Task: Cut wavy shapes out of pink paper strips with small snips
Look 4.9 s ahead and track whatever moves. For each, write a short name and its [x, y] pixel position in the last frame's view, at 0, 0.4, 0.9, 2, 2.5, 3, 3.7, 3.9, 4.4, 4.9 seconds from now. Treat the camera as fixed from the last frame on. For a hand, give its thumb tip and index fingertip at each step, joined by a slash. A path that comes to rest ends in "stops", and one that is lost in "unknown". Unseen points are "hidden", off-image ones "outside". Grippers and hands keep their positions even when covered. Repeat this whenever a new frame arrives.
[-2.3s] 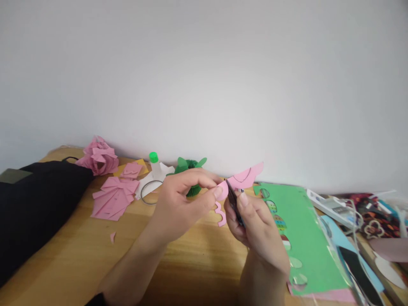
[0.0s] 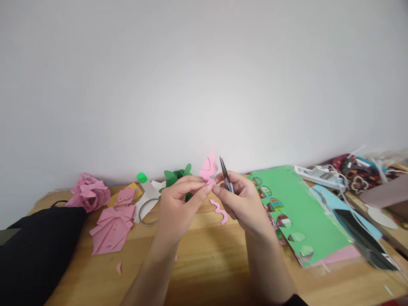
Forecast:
small black thread snips: [228, 181] [274, 207] [260, 179] [241, 174] [223, 191] [207, 193] [208, 185] stops
pink paper piece with arches: [208, 172] [205, 172] [213, 177] [200, 185] [196, 161] [204, 164] [205, 166] stops
left hand: [209, 186]/[213, 190] [203, 191]/[210, 193] [212, 197]/[219, 190] [183, 174]/[189, 182] [182, 169]/[183, 174] [191, 173]/[195, 180] [191, 176]/[193, 184] stops
right hand: [206, 188]/[213, 188] [258, 210]/[267, 213] [249, 177]/[238, 183] [221, 178]/[220, 178] [230, 193]/[208, 197] [204, 184]/[203, 202] [207, 178]/[204, 200] stops

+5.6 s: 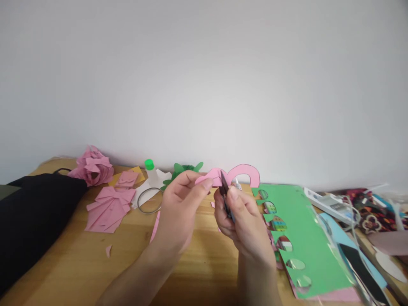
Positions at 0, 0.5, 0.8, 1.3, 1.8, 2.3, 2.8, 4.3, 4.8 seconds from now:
small black thread snips: [226, 194] [227, 195] [228, 195] [228, 194] [228, 195] [227, 196] [227, 196] [230, 203] [226, 199]
pink paper piece with arches: [229, 175] [231, 178] [231, 177] [230, 177] [229, 179] [230, 180] [230, 181] [217, 177] [215, 178]
left hand: [211, 177]/[208, 186] [217, 184]/[215, 183] [217, 184]/[214, 186] [216, 183]/[215, 184] [217, 183]/[216, 183] [216, 183]/[213, 186] [214, 182]/[212, 185] [211, 184]/[217, 188] [210, 186]/[216, 192]
right hand: [228, 185]/[221, 210] [233, 187]/[222, 211] [232, 188]/[222, 212] [232, 189]/[222, 215] [232, 188]/[223, 214] [231, 190]/[223, 214] [230, 190]/[221, 216] [234, 192]/[221, 220] [231, 191]/[221, 221]

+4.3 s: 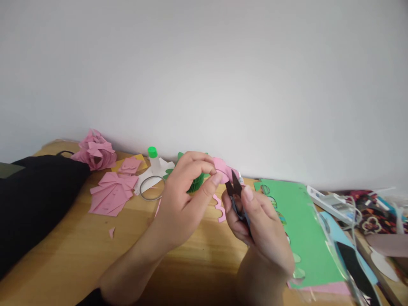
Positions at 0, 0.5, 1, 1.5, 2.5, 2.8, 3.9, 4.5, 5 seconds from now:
pink paper piece with arches: [224, 168] [222, 169] [223, 169] [224, 169] [224, 169] [224, 169] [222, 173] [224, 175] [224, 178]
left hand: [218, 176]/[224, 180] [216, 177]/[222, 184] [215, 177]/[224, 183] [215, 176]/[222, 185] [215, 175]/[224, 184] [215, 176]/[223, 186] [215, 180]/[222, 190] [214, 181]/[222, 192] [220, 183]/[223, 198]
right hand: [242, 185]/[226, 213] [239, 184]/[226, 213] [238, 185]/[227, 214] [236, 187]/[231, 218] [235, 189]/[230, 218] [235, 188]/[229, 217] [232, 192]/[230, 222] [232, 191]/[231, 221] [233, 193]/[236, 224]

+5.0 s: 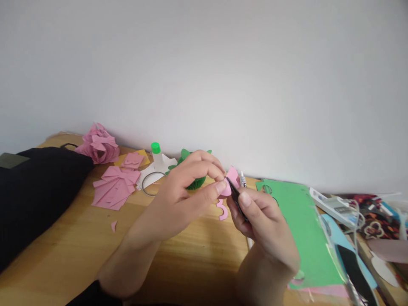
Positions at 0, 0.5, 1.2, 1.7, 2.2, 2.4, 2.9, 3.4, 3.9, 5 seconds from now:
small black thread snips: [236, 196] [236, 197] [234, 198] [234, 199] [240, 193] [254, 186] [296, 188] [290, 232] [231, 212] [231, 208]
pink paper piece with arches: [231, 178] [231, 182] [229, 187] [227, 192] [228, 181] [229, 176] [228, 182] [239, 205] [220, 206] [219, 203]
left hand: [227, 182]/[230, 197] [226, 186]/[229, 198] [223, 194]/[222, 205] [225, 194]/[219, 208] [230, 185]/[230, 198] [228, 183]/[234, 191] [229, 184]/[238, 183] [239, 206]/[243, 201] [225, 203]/[223, 197] [219, 205]/[217, 197]
right hand: [239, 193]/[240, 224] [240, 195]/[242, 225] [239, 199]/[247, 227] [239, 200]/[240, 227] [250, 187]/[232, 212] [253, 189]/[238, 199] [271, 182]/[273, 192] [281, 229]/[278, 233] [223, 210]/[223, 212] [224, 206]/[225, 203]

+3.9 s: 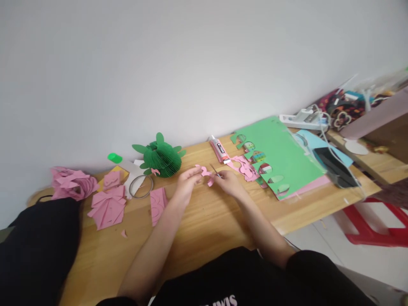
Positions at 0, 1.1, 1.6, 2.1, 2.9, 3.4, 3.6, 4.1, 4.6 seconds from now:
small black thread snips: [217, 173] [218, 170] [219, 170] [221, 169] [221, 169] [175, 144] [194, 133] [171, 142] [159, 164]
pink paper strip with drawn waves: [159, 205] [159, 205] [159, 205] [159, 205] [140, 204] [115, 141] [139, 137] [92, 138] [108, 149]

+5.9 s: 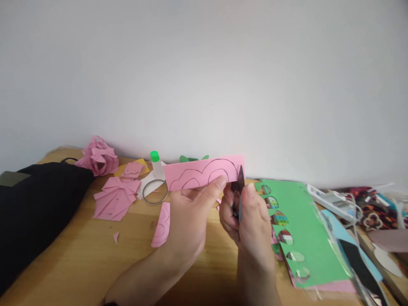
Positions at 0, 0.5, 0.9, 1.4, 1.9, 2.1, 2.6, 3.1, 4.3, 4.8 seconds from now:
small black thread snips: [240, 189] [240, 189] [241, 191] [242, 191] [243, 193] [243, 193] [245, 193] stops
left hand: [224, 175]/[224, 179] [225, 176]/[222, 177] [225, 178]/[222, 177] [226, 177]/[223, 174] [226, 177]/[222, 179] [226, 177]/[223, 178] [231, 180]/[227, 184] [231, 180]/[226, 183] [233, 188]/[215, 209] [231, 186]/[235, 187]
right hand: [245, 183]/[229, 209] [248, 183]/[232, 212] [248, 185]/[235, 214] [246, 186]/[236, 215] [245, 186]/[238, 214] [245, 187]/[239, 217] [247, 186]/[241, 216] [249, 187]/[241, 217] [251, 187]/[245, 219] [251, 190]/[248, 224]

